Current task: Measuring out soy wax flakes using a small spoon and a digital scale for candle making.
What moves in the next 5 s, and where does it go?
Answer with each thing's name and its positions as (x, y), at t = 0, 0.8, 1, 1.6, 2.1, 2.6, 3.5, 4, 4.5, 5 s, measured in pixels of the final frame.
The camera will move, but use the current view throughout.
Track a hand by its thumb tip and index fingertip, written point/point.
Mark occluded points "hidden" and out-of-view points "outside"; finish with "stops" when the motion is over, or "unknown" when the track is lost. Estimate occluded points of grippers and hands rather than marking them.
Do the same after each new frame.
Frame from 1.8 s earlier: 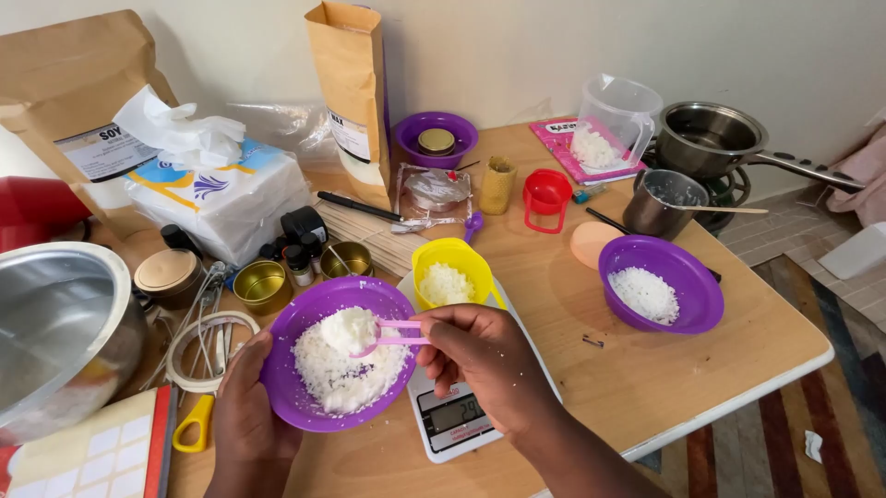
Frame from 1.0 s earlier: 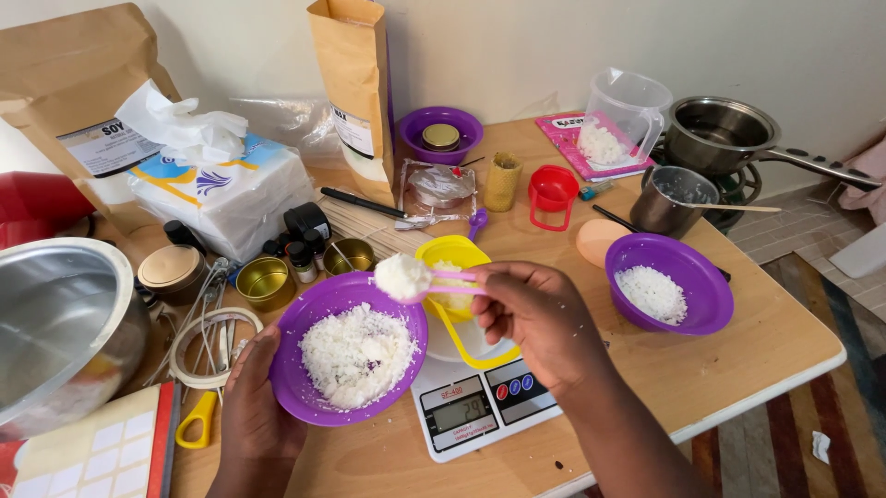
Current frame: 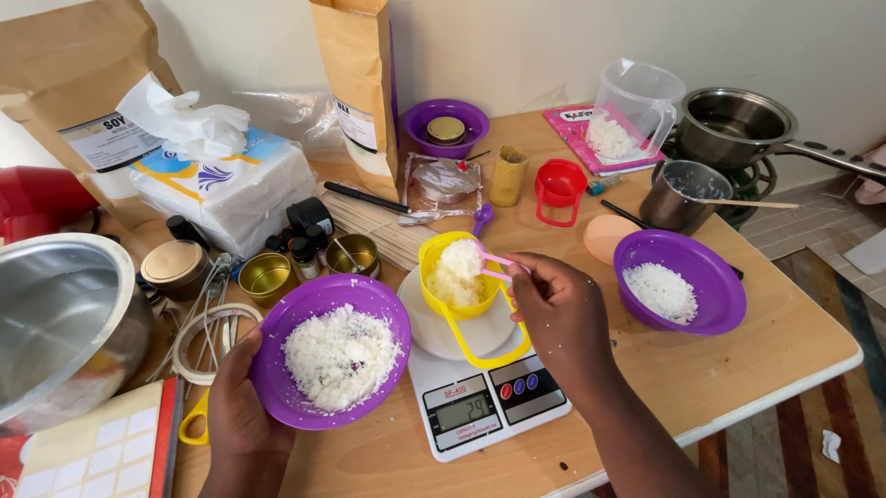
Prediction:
pink measuring spoon: (480, 261) (480, 262) (485, 262) (426, 288) (355, 362) (378, 343) (485, 260) (469, 267) (462, 277) (491, 266)
left hand: (258, 335)/(266, 336) (262, 334)/(268, 340) (261, 335)/(269, 338) (267, 333)/(286, 314) (267, 334)/(285, 313) (266, 335)/(278, 319) (438, 295)/(379, 239) (474, 326)/(427, 254) (475, 326)/(418, 258) (380, 286)/(371, 248)
right hand: (515, 272)/(502, 258) (515, 276)/(505, 260) (523, 274)/(511, 260) (477, 308)/(463, 286) (397, 388)/(374, 368) (428, 341)/(410, 337) (522, 279)/(508, 261) (500, 289)/(486, 272) (495, 288)/(475, 282) (537, 279)/(513, 273)

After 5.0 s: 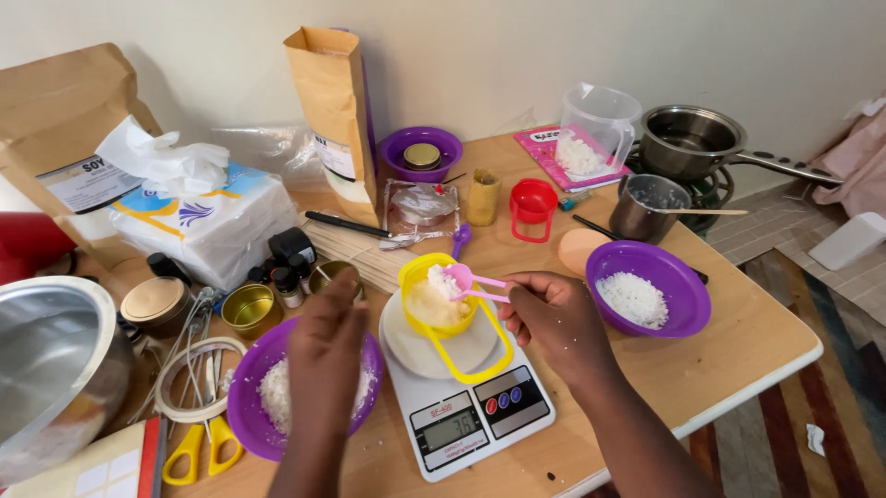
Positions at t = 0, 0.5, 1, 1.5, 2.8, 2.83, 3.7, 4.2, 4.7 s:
pink measuring spoon: (469, 284) (483, 278) (405, 308) (320, 348) (454, 277) (453, 275) (443, 297) (468, 276) (485, 254)
left hand: (362, 309)/(353, 272) (199, 337)/(204, 321) (224, 335)/(244, 320) (229, 342)/(241, 322) (447, 341)/(395, 262) (450, 342)/(397, 264) (458, 340)/(403, 271) (368, 294)/(322, 254) (186, 324)/(197, 312)
right hand: (513, 293)/(491, 289) (533, 288)/(511, 282) (459, 314)/(440, 301) (364, 387)/(337, 356) (487, 302)/(468, 287) (486, 302)/(466, 285) (469, 301)/(459, 296) (514, 281)/(499, 279) (535, 263)/(523, 258)

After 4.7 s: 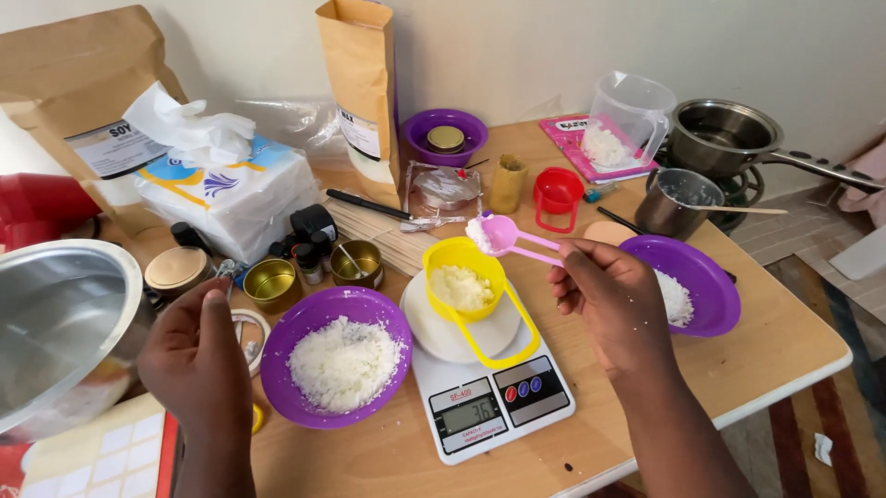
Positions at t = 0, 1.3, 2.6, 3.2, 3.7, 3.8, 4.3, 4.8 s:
pink measuring spoon: (512, 239) (351, 358) (478, 275) (499, 261) (496, 249) (492, 250) stops
left hand: (210, 294)/(221, 283) (231, 305)/(249, 292) (473, 307)/(427, 246) (392, 269)/(369, 237) (228, 306)/(234, 293) (235, 306)/(243, 297) (243, 310)/(252, 300) (252, 309)/(264, 305)
right hand: (564, 251)/(551, 245) (390, 384)/(378, 364) (504, 282)/(482, 280) (546, 262)/(530, 263) (548, 255)/(534, 258) (543, 257)/(530, 258) (530, 266)/(520, 247) (532, 267)/(524, 246)

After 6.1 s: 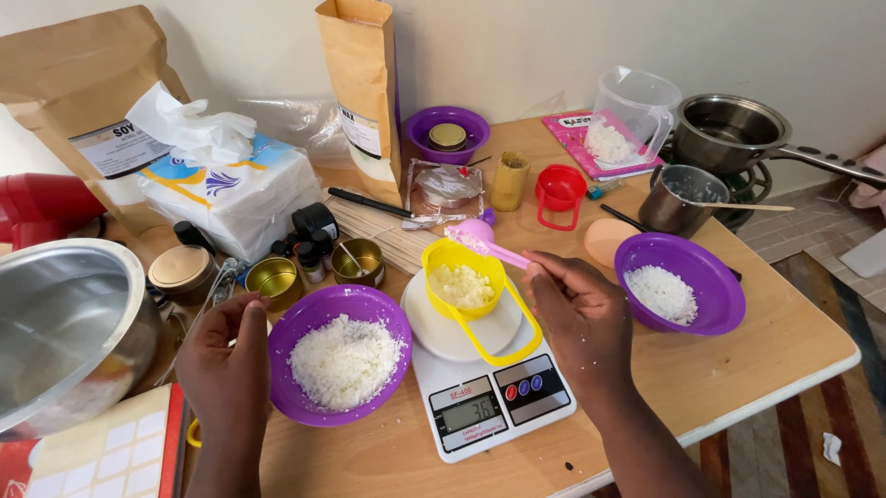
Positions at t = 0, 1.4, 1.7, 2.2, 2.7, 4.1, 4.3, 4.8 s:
pink measuring spoon: (486, 243) (469, 278) (497, 256) (508, 245) (483, 265) (353, 341) (353, 356) (360, 382)
left hand: (252, 311)/(267, 304) (249, 310)/(266, 302) (249, 310)/(264, 302) (250, 313)/(264, 303) (351, 297)/(349, 265) (259, 298)/(257, 288) (295, 307)/(292, 297) (285, 323)/(296, 300)
right hand: (533, 273)/(524, 253) (504, 283)/(490, 274) (540, 267)/(526, 255) (556, 261)/(545, 244) (510, 273)/(502, 257) (393, 371)/(382, 353) (392, 396)/(380, 377) (392, 423)/(389, 411)

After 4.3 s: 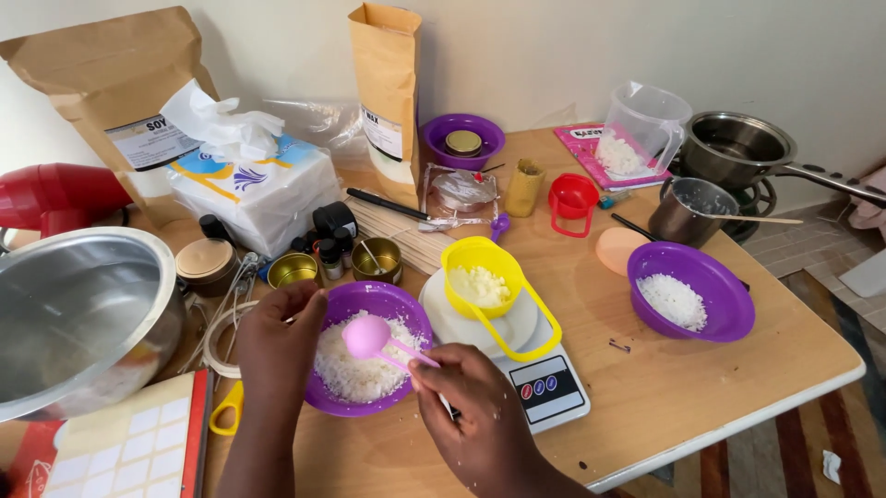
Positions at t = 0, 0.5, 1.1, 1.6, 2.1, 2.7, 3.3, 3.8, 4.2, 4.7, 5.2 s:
pink measuring spoon: (381, 344) (384, 371) (384, 366) (385, 357) (389, 370) stops
yellow measuring cup: (482, 278) (482, 278) (482, 278) (482, 278) (482, 278) (482, 279) (531, 263) (544, 264) (585, 268) (585, 241) (583, 234)
left hand: (322, 296)/(318, 288) (311, 312)/(321, 291) (310, 311)/(319, 292) (292, 290)/(300, 285) (287, 291)/(301, 282) (281, 292)/(293, 283) stops
right hand: (420, 383)/(410, 363) (418, 410)/(415, 398) (420, 402)/(420, 397) (413, 377)/(416, 351) (575, 314)/(577, 302) (547, 316)/(531, 317) (597, 314)/(582, 315) (612, 310)/(596, 314) (605, 305)/(603, 303) (588, 281)/(584, 275) (593, 295)/(586, 292)

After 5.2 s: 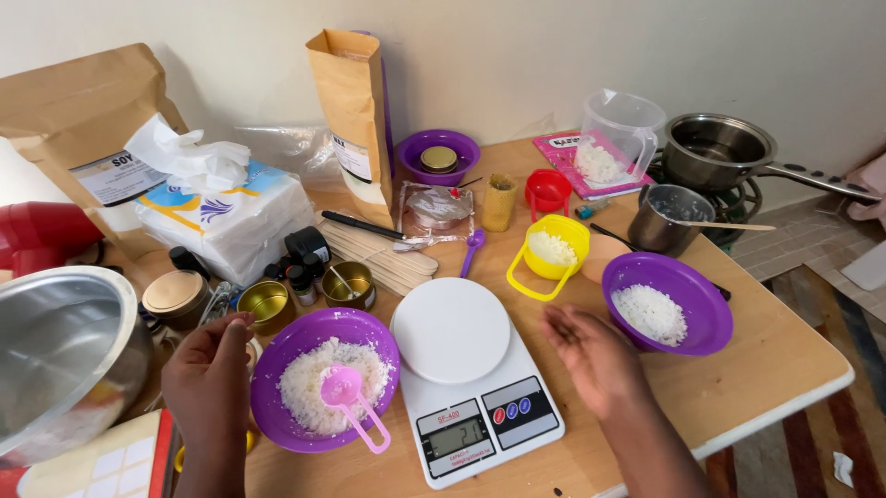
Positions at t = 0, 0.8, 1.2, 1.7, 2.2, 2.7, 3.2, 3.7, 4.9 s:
purple bowl of wax flakes: (666, 304) (666, 299) (643, 298) stops
red measuring cup: (547, 192) (547, 192) (547, 192) (547, 192) (547, 192) (547, 192) (545, 193) (558, 115) (453, 312)
left hand: (240, 326)/(251, 315) (240, 325)/(251, 316) (240, 328)/(251, 316) (246, 320)/(245, 319) (263, 326)/(260, 320) (260, 329)/(269, 320) (231, 332)/(249, 323) (237, 333)/(253, 325) (256, 330)/(266, 325)
right hand: (568, 311)/(561, 308) (691, 333)/(686, 338) (689, 324)/(669, 332) (602, 359)/(596, 302) (453, 424)/(442, 420) (473, 344)/(466, 348) (559, 210)/(572, 211) (586, 145)/(588, 151) (504, 348)/(497, 357)

